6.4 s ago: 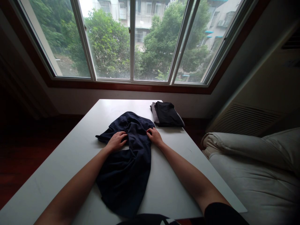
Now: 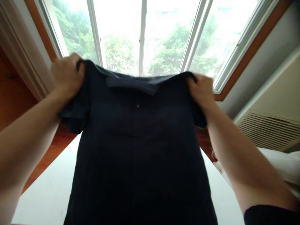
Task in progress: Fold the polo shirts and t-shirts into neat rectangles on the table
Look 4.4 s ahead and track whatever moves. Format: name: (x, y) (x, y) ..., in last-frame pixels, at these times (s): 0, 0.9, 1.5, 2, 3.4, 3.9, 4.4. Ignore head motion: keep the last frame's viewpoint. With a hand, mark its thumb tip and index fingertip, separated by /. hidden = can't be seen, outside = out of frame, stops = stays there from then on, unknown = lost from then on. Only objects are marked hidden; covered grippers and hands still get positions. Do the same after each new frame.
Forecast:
navy short-sleeved collared shirt: (138, 157) (128, 162) (128, 159) (129, 153) (127, 146) (127, 144) (127, 143)
left hand: (81, 65)/(79, 62) (124, 131)/(122, 127) (126, 128)/(123, 124) (128, 124)/(126, 120) (152, 166)/(157, 156) (159, 204)/(169, 185) (159, 200)/(168, 182)
right hand: (189, 74)/(188, 79) (137, 135)/(139, 130) (133, 129)/(135, 124) (135, 125)/(139, 121) (158, 124)/(162, 122) (160, 113)/(161, 113) (144, 115)/(144, 116)

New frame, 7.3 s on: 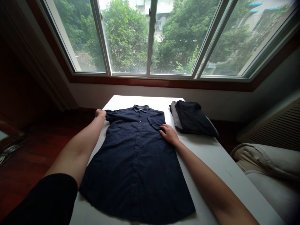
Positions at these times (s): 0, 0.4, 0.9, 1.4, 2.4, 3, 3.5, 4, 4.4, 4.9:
navy short-sleeved collared shirt: (137, 153) (136, 153) (137, 152) (138, 151) (137, 158) (138, 159) (138, 159) (139, 154) (138, 157) (137, 157)
left hand: (109, 107)/(107, 107) (125, 115)/(124, 112) (126, 118)/(121, 115) (132, 120)/(129, 115) (121, 167)/(125, 152) outside/(157, 217) outside/(215, 221) (185, 219)/(189, 204) outside (198, 220)/(204, 218)
right hand: (161, 131)/(160, 127) (161, 131)/(160, 128) (159, 128)/(159, 127) (149, 123)/(152, 118) (160, 147)/(158, 137) (174, 173)/(168, 165) (169, 125)/(168, 123) (162, 118)/(163, 114) (160, 117)/(160, 114) (159, 117)/(157, 115)

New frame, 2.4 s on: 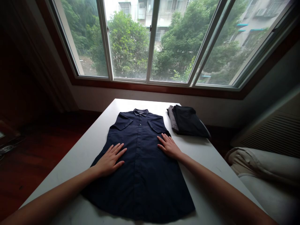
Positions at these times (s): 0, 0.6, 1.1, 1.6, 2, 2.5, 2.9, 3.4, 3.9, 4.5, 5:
navy short-sleeved collared shirt: (138, 155) (139, 155) (139, 155) (140, 151) (139, 153) (138, 153) (135, 154) (131, 153) (131, 152) (143, 154) (145, 159)
left hand: (123, 161)/(127, 149) (139, 215)/(156, 200) (197, 216)/(205, 205) (180, 203)/(184, 192) (165, 211)/(172, 210) (191, 203)/(196, 203) (171, 197)/(176, 196) (155, 213)/(161, 202) (162, 206)/(169, 183) (184, 215)/(189, 190) (123, 158)/(124, 148)
right hand: (158, 146)/(157, 137) (171, 166)/(165, 160) (167, 126)/(166, 125) (161, 120)/(161, 116) (159, 119)/(159, 117) (158, 119)/(156, 117) (152, 112)/(151, 111) (141, 114)/(140, 112) (139, 122)/(141, 118) (150, 122)/(152, 119) (139, 120)/(139, 118)

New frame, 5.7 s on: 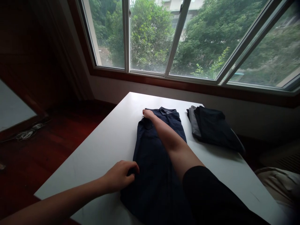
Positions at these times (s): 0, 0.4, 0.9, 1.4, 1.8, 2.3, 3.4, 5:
navy short-sleeved collared shirt: (157, 161) (170, 163) (173, 161) (174, 162) (175, 165) (173, 163) (179, 187) (166, 178)
left hand: (133, 176)/(139, 173) (160, 199)/(165, 201) (180, 214)/(187, 203) outside/(197, 214) outside outside (134, 212)/(158, 207) (147, 129)/(149, 131)
right hand: (145, 115)/(144, 113) (156, 107)/(156, 109) (170, 115)/(169, 114) (162, 123)/(163, 119) (156, 127)/(156, 121) (156, 117)/(157, 113) outside (210, 160)/(202, 161)

